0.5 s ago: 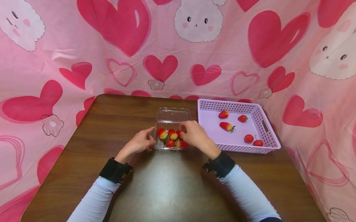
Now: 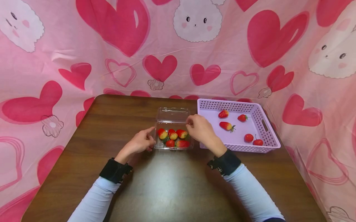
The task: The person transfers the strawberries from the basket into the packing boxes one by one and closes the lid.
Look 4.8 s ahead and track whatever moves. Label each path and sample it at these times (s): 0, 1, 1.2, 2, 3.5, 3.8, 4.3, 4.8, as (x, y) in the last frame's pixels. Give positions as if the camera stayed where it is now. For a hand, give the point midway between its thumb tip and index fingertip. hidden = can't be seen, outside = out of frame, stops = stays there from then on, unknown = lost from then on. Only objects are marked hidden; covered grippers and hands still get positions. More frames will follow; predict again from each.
right hand: (186, 126) (210, 122) (212, 123) (221, 125) (224, 127) stops

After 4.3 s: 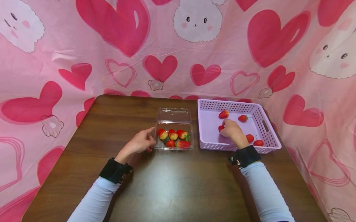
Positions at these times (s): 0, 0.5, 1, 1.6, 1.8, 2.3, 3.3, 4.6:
large red and yellow strawberry: (222, 129) (222, 129) (220, 128) (216, 126) (215, 125) (214, 124) (207, 124) (192, 126)
right hand: (223, 129) (222, 129) (220, 128) (217, 127) (216, 126) (214, 125) (206, 125) (191, 128)

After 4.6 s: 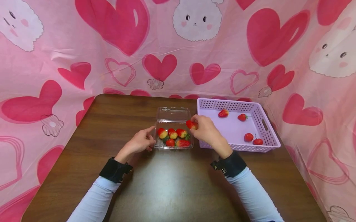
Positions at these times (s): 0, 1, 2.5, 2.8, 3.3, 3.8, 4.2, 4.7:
large red and yellow strawberry: (192, 125) (179, 134) stops
right hand: (191, 127) (178, 136) (178, 137) (177, 136) (183, 128) (196, 124) (202, 124) (210, 125)

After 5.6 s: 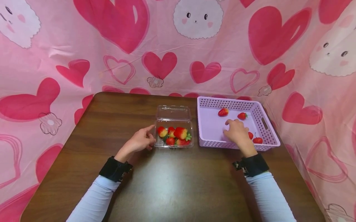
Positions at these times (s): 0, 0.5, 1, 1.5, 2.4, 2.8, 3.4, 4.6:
round red strawberry: (250, 136) hidden hidden hidden hidden (240, 132) (236, 131) (228, 130)
right hand: (226, 128) (235, 130) (242, 131) (246, 133) (244, 135) (241, 133) (237, 133) (228, 131)

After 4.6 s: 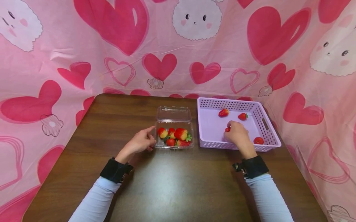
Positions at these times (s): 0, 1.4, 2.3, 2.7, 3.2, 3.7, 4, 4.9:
round red strawberry: (228, 130) (218, 127) (213, 125) (210, 125) (205, 125) (200, 125) (194, 127) (178, 135)
right hand: (228, 131) (217, 128) (212, 125) (208, 125) (203, 126) (197, 126) (191, 128) (175, 138)

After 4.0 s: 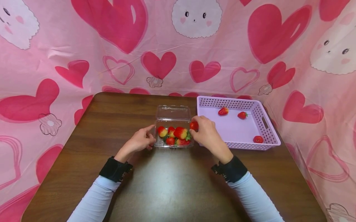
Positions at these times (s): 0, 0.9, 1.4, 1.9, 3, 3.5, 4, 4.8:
round red strawberry: (194, 126) (178, 135) (172, 138) (168, 139) (164, 138) (162, 141) stops
right hand: (190, 127) (174, 137) (168, 140) (164, 140) (158, 140) (161, 141) (160, 141) (168, 130)

